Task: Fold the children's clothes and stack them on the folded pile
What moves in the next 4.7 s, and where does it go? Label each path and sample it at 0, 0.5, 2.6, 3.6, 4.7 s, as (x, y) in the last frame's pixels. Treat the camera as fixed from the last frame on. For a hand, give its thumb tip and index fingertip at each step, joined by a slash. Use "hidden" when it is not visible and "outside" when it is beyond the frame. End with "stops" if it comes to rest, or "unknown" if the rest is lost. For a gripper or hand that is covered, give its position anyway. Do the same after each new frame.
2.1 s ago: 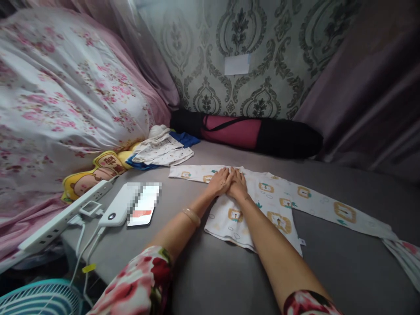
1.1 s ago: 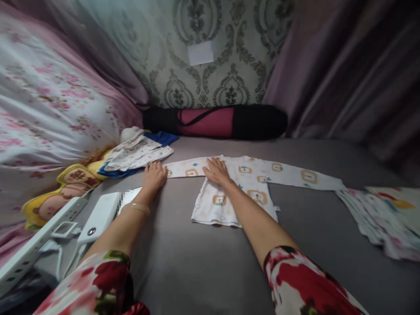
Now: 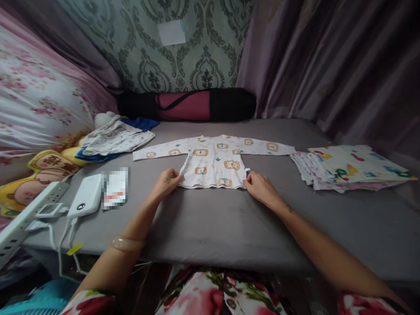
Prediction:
left hand: (183, 176)/(178, 180) (179, 180)/(177, 181) (182, 154)/(182, 160) (181, 147)/(181, 148) (202, 172)/(200, 162)
right hand: (247, 181)/(247, 183) (252, 183)/(249, 183) (226, 167)/(225, 160) (182, 176)/(180, 166) (226, 177)/(225, 165)

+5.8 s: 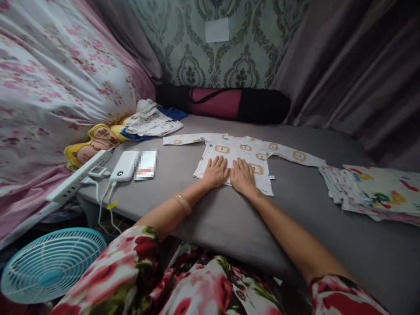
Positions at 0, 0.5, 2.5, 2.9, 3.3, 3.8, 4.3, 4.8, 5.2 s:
left hand: (228, 170)/(225, 160) (214, 173)/(211, 161) (272, 159)/(268, 145) (271, 157)/(268, 145) (232, 130)/(233, 136) (231, 136)/(227, 139) (225, 139)/(221, 129) (223, 141)/(226, 136) (222, 142)/(223, 136)
right hand: (231, 170)/(233, 162) (243, 180)/(246, 169) (312, 117)/(315, 119) (289, 115)/(289, 118) (261, 116)/(259, 118) (256, 128)/(250, 133) (251, 144)/(257, 138) (247, 142)/(257, 139) (246, 142)/(252, 138)

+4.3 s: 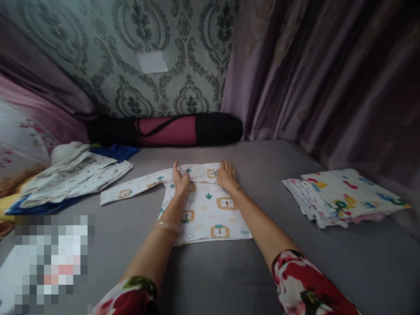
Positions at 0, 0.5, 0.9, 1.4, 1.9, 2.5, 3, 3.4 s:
left hand: (187, 173)/(180, 162) (185, 174)/(188, 168) (185, 176)/(185, 168) (186, 177)/(188, 168) (183, 168)/(188, 170) (175, 168)/(181, 166) (192, 171)/(190, 165) (198, 173)/(190, 168)
right hand: (217, 170)/(221, 162) (213, 169)/(222, 162) (211, 170)/(216, 162) (203, 174)/(205, 165) (191, 176)/(192, 169) (184, 184)/(180, 171) (212, 170)/(217, 163) (217, 169)/(223, 162)

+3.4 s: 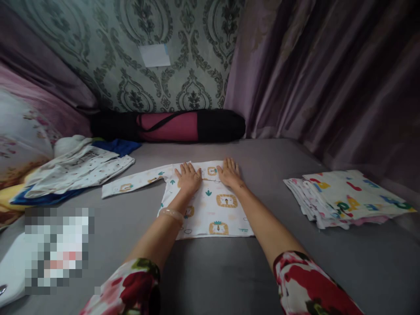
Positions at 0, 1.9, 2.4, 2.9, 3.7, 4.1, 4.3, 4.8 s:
right hand: (218, 166)/(224, 159) (158, 177)/(171, 165) (181, 164)/(181, 164) (216, 158)/(211, 161) (230, 168)/(228, 163) (199, 171)/(198, 163) (198, 174)/(196, 165) (204, 172)/(205, 163)

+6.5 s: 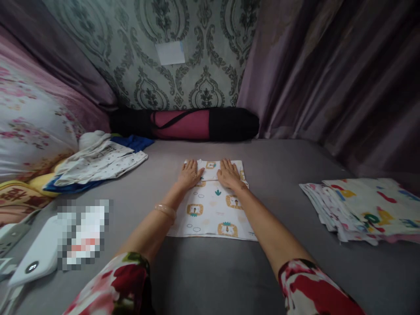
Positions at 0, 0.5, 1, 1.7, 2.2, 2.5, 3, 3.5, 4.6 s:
white lion-print child's shirt: (213, 197) (213, 196) (213, 195) (212, 198) (212, 198) (212, 199) (213, 195) (213, 199) (215, 212)
left hand: (202, 169)/(196, 161) (195, 170)/(191, 162) (199, 198)/(200, 184) (208, 222)/(211, 207) (177, 240)/(186, 233) (178, 239)/(178, 239) (180, 214)/(181, 215) (168, 228)/(178, 224) (169, 207)/(169, 211)
right hand: (221, 170)/(223, 161) (231, 170)/(235, 162) (232, 199)/(231, 184) (224, 230)/(219, 212) (258, 247)/(247, 235) (265, 242)/(252, 237) (261, 235)/(248, 226) (262, 231)/(247, 225) (266, 209)/(262, 204)

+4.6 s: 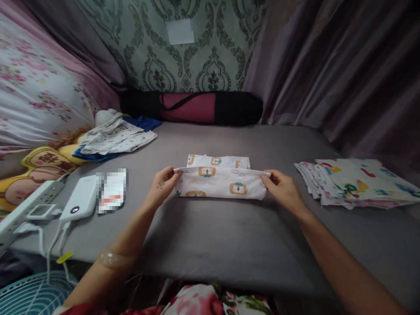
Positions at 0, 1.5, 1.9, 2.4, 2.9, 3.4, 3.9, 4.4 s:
left hand: (181, 171)/(181, 176) (216, 168)/(214, 158) (216, 170)/(214, 160) (221, 172)/(219, 162) (215, 167)/(214, 157) (213, 167)/(209, 157) (207, 166)/(201, 157) (202, 167)/(195, 158)
right hand: (263, 176)/(259, 174) (226, 167)/(223, 156) (218, 172)/(216, 160) (225, 170)/(222, 159) (220, 168)/(217, 158) (220, 168)/(220, 157) (226, 168)/(228, 157) (231, 170)/(234, 160)

